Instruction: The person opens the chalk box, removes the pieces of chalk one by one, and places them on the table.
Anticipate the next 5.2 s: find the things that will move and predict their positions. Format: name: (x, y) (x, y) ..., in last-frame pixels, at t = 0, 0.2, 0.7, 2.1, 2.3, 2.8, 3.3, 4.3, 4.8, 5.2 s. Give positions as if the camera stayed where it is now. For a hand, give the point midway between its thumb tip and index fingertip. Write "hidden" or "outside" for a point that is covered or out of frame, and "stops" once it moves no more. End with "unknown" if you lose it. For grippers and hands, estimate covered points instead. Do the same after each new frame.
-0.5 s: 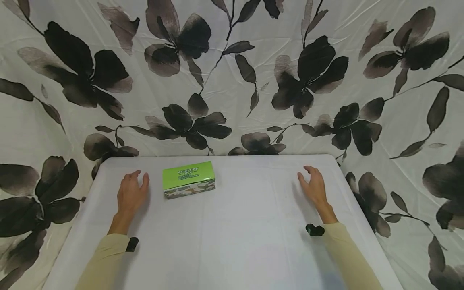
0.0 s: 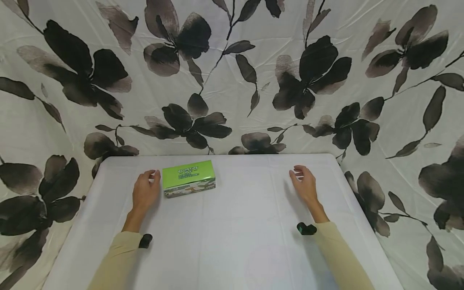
green chalk box: (188, 179) (189, 178) (194, 178) (223, 189) (226, 190) (230, 194) (232, 197) (232, 202) stops
left hand: (151, 170) (156, 170) (163, 171) (194, 179) (196, 180) (200, 184) (201, 187) (202, 194) (206, 201) (205, 201)
right hand: (285, 169) (281, 168) (272, 169) (242, 178) (242, 178) (246, 182) (247, 185) (248, 189) (233, 194) (228, 201)

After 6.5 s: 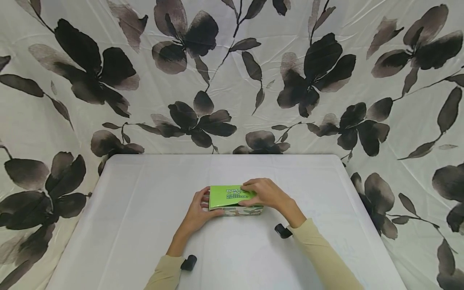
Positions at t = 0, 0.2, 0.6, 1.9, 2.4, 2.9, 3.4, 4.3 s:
right hand: (234, 195) (234, 193) (238, 190) (255, 183) (253, 177) (252, 177) (252, 180) (255, 181)

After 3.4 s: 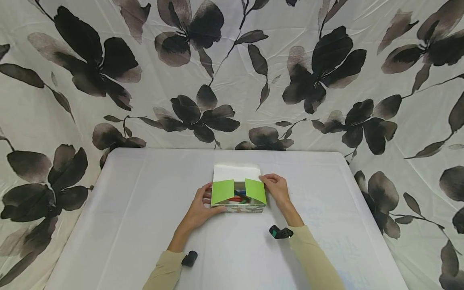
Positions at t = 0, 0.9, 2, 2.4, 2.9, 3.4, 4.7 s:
left hand: (212, 194) (212, 191) (212, 197) (209, 196) (204, 195) (202, 200) (206, 202)
right hand: (254, 176) (257, 178) (253, 195) (257, 194) (260, 193) (261, 197) (258, 202)

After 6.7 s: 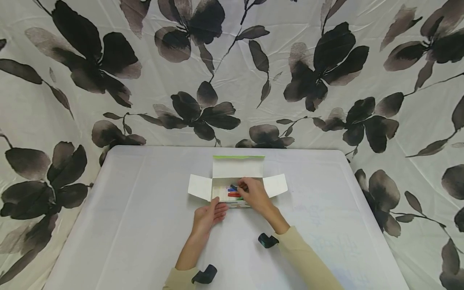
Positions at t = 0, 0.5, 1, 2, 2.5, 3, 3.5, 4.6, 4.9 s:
black chalk stick: (238, 190) (239, 190) (242, 185) (269, 169) (287, 168) (292, 179) (291, 188) stops
right hand: (231, 186) (232, 190) (236, 186) (263, 169) (280, 169) (284, 179) (284, 187) (286, 175) (282, 169)

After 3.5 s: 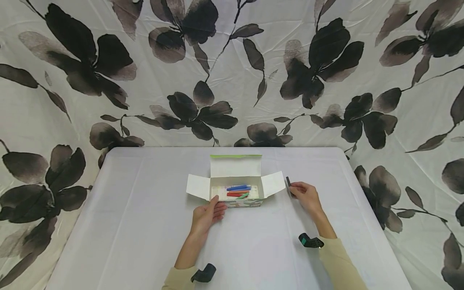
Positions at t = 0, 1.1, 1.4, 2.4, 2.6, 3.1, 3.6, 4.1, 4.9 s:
green chalk stick: (244, 196) (244, 196) (244, 196) (244, 196) (244, 196) hidden hidden hidden (241, 185)
right hand: (283, 186) (285, 174) (280, 168) (245, 176) (239, 181) (230, 193) (231, 196) (233, 197) (235, 186)

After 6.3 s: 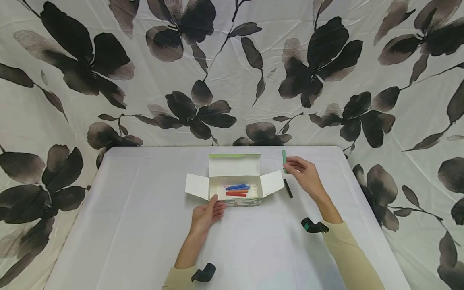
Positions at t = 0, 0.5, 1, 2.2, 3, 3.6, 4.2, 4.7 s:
green chalk stick: (284, 160) (292, 173) (294, 184) stops
right hand: (277, 162) (285, 173) (286, 184) (287, 171) (260, 163) (239, 178) (229, 189) (229, 192)

